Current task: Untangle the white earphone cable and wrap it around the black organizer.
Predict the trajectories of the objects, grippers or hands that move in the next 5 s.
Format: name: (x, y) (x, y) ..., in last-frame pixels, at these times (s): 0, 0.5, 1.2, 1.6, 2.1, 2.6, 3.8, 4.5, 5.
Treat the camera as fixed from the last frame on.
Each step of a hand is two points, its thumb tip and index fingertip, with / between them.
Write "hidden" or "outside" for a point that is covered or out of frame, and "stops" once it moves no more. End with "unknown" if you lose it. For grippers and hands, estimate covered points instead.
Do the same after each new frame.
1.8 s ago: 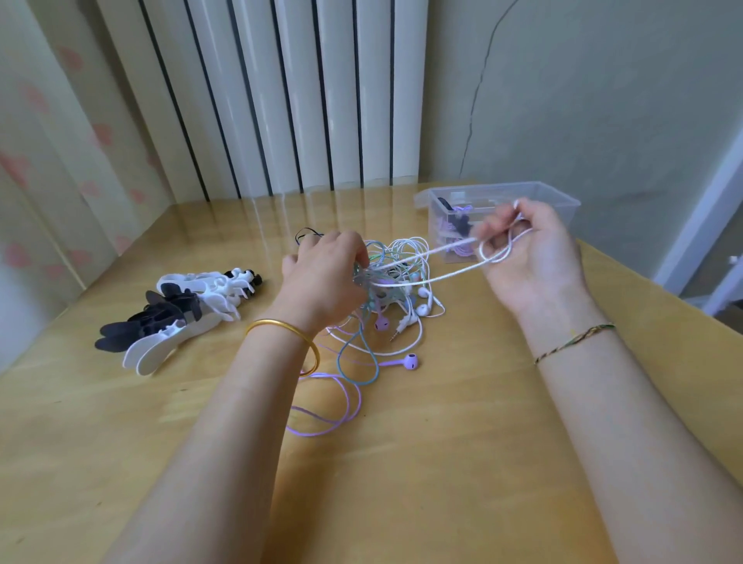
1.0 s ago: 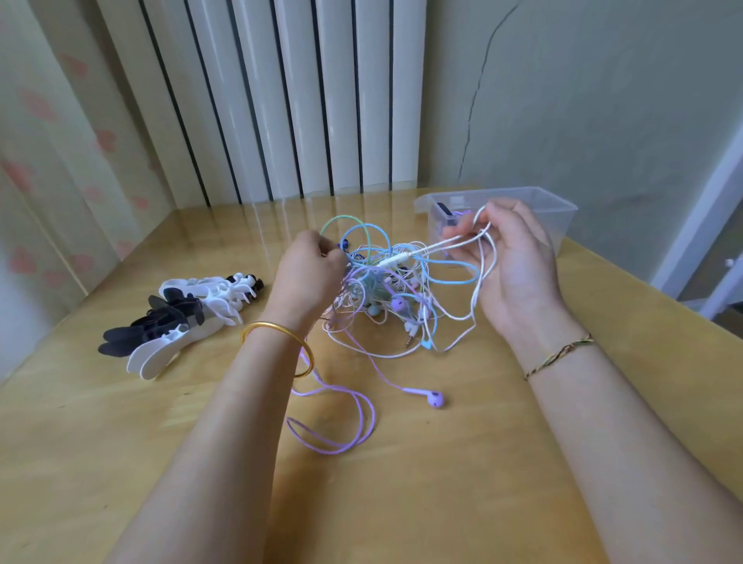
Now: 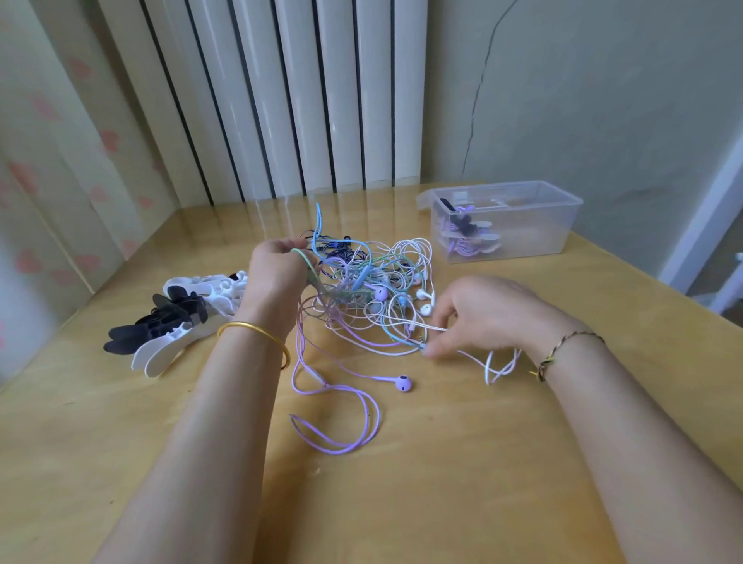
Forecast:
white earphones: (464, 347) (458, 249) (461, 241) (491, 241) (440, 274) (434, 267) (489, 255) (513, 334) (496, 344)
tangle of pastel earphones: (362, 288) (367, 295) (387, 286) (381, 284) (374, 284) (379, 286) (389, 294) (400, 308) (400, 308)
left hand: (307, 265)/(316, 250) (340, 222)/(352, 208) (378, 281)/(387, 260) (336, 258)/(346, 263) (319, 245)/(329, 246) (339, 257)/(350, 250) (347, 282)/(373, 268) (446, 342)/(452, 341) (421, 333)/(448, 331)
right hand: (421, 351)/(439, 339) (446, 189)/(426, 213) (429, 229)/(424, 241) (502, 202)/(508, 215) (418, 289)/(420, 290) (409, 267)/(400, 263) (494, 232)/(495, 245) (516, 296)/(524, 314) (494, 331)/(506, 328)

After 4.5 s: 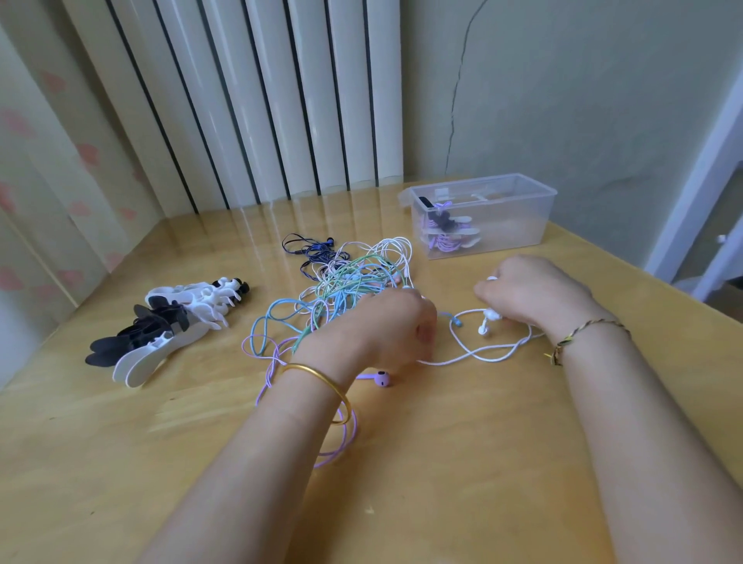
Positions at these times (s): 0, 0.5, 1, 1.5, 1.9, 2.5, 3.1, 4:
white earphones: (490, 326) (473, 336) (477, 343) (477, 331) (507, 391) (502, 386) (499, 389) (497, 378)
left hand: (424, 337)/(431, 336) (399, 330)/(426, 326) (415, 298)/(418, 301) (379, 251)/(385, 259) (388, 241)/(396, 259) (399, 247)/(418, 244) (380, 234)/(389, 223) (375, 226)/(387, 215)
right hand: (492, 288)/(499, 306) (472, 324)/(483, 321) (418, 305)/(434, 313) (450, 236)/(451, 248) (430, 262)/(413, 235) (425, 214)/(416, 226) (391, 241)/(390, 257) (387, 269)/(395, 296)

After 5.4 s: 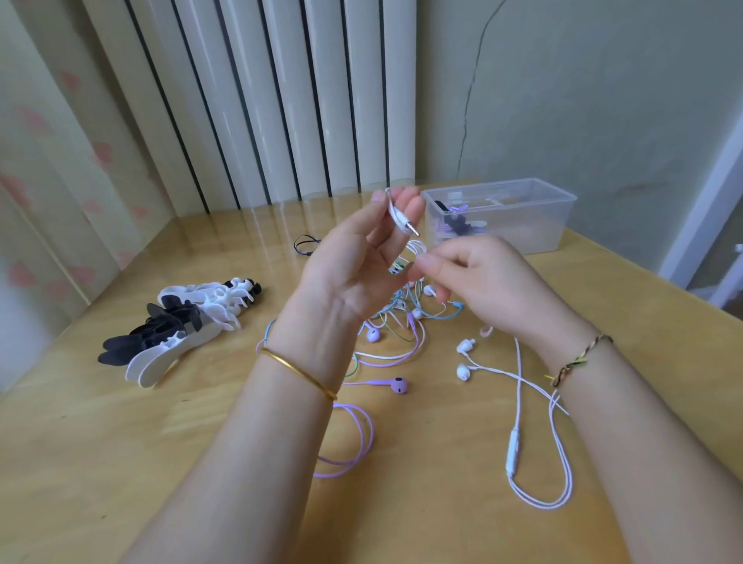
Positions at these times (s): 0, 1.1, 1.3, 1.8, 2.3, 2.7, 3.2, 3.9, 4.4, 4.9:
white earphones: (514, 384) (504, 353) (513, 326) (484, 336) (438, 247) (441, 218) (396, 221) (442, 231) (406, 231) (421, 238)
left hand: (392, 192)/(406, 188) (401, 227)/(416, 238) (420, 222)/(430, 255) (413, 214)/(428, 217) (347, 189)/(351, 220) (362, 196)/(371, 216) (386, 187)/(399, 192) (392, 207)/(395, 237) (340, 181)/(349, 205) (406, 207)/(418, 230)
right hand: (416, 253)/(421, 288) (420, 253)/(416, 272) (464, 219)/(457, 232) (431, 258)/(431, 282) (467, 297)/(464, 295) (456, 294)/(453, 237) (437, 232)/(424, 256) (473, 245)/(476, 261) (473, 329)/(465, 320) (426, 243)/(419, 248)

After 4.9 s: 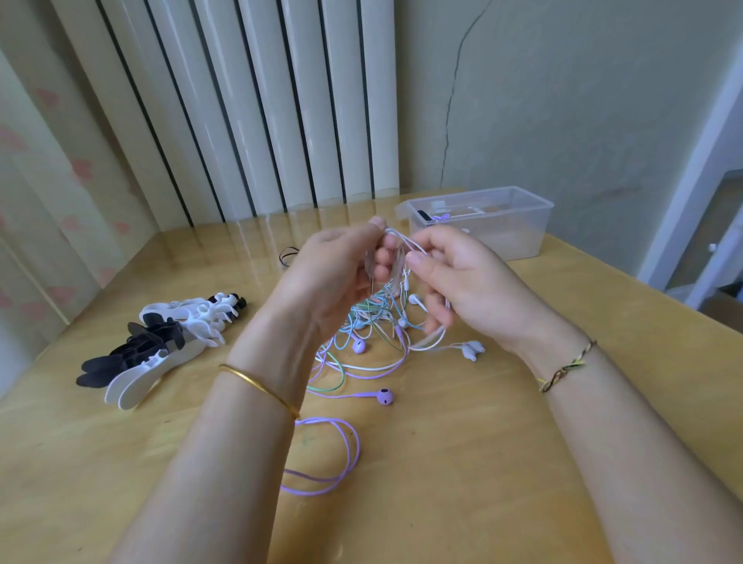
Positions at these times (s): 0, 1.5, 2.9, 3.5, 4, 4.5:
white earphones: (401, 250) (414, 264) (255, 300) (277, 291) (393, 266) (406, 269)
black cable organizer: (127, 350) (127, 350) hidden (167, 252) (361, 280) (376, 279)
left hand: (386, 219)/(397, 243) (402, 263)/(419, 286) (175, 310)/(184, 296) (172, 250)/(160, 253) (351, 262)/(374, 247) (392, 301)/(389, 252)
right hand: (406, 254)/(400, 260) (412, 256)/(416, 261) (270, 283)/(260, 283) (287, 277)/(281, 275) (380, 273)/(385, 256) (389, 291)/(390, 276)

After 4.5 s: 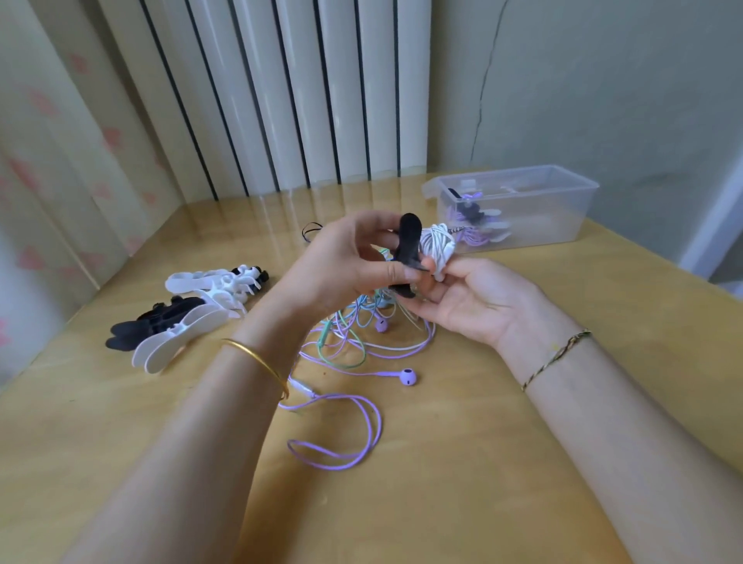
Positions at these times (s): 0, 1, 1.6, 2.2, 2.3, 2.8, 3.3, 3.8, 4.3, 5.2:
white earphones: (437, 245) (433, 242) (434, 250) (426, 254) (425, 253) (425, 245) (420, 246) (424, 245) (424, 243) (428, 254)
black cable organizer: (407, 254) (407, 251) (410, 258) (407, 270) (406, 270) (417, 259) (414, 255) (422, 249) (425, 253) (424, 263)
left hand: (421, 278)/(420, 226) (431, 268)/(419, 247) (424, 270)/(423, 250) (413, 251)/(424, 255) (407, 255)/(426, 252) (407, 254)/(427, 243) (411, 257)/(424, 250) (404, 249)/(429, 234) (419, 254)/(423, 236) (406, 262)/(434, 248)
right hand: (417, 269)/(419, 252) (447, 217)/(444, 214) (440, 228)/(439, 229) (426, 231)/(423, 229) (429, 231)/(422, 222) (434, 227)/(426, 226) (435, 239)/(414, 233) (441, 242)/(418, 220) (442, 237)/(427, 220) (445, 246)/(429, 236)

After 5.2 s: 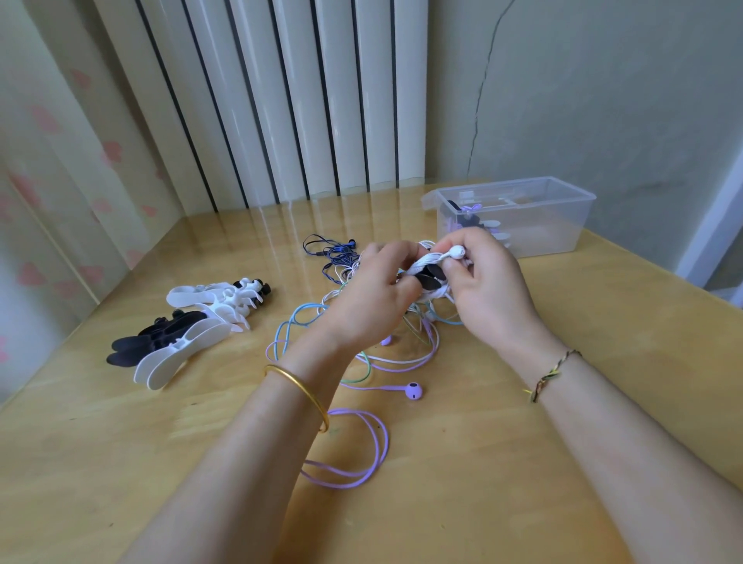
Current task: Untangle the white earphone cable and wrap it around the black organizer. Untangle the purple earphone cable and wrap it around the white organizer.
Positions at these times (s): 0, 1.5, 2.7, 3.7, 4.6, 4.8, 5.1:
white earphones: (431, 267) (438, 268) (480, 212) (519, 218) (509, 238) stops
black cable organizer: (428, 277) (429, 273) (471, 215) (507, 210) (514, 234) stops
left hand: (409, 275)/(437, 261) (422, 251)/(433, 250) (454, 207)/(477, 199) (459, 176)/(473, 177) (330, 318)/(352, 313) (305, 392)/(322, 392) (334, 400)/(328, 399)
right hand: (448, 260)/(432, 249) (443, 250)/(437, 246) (496, 206)/(503, 203) (530, 195)/(527, 190) (374, 340)/(374, 351) (354, 355)/(341, 361) (375, 357)/(348, 354)

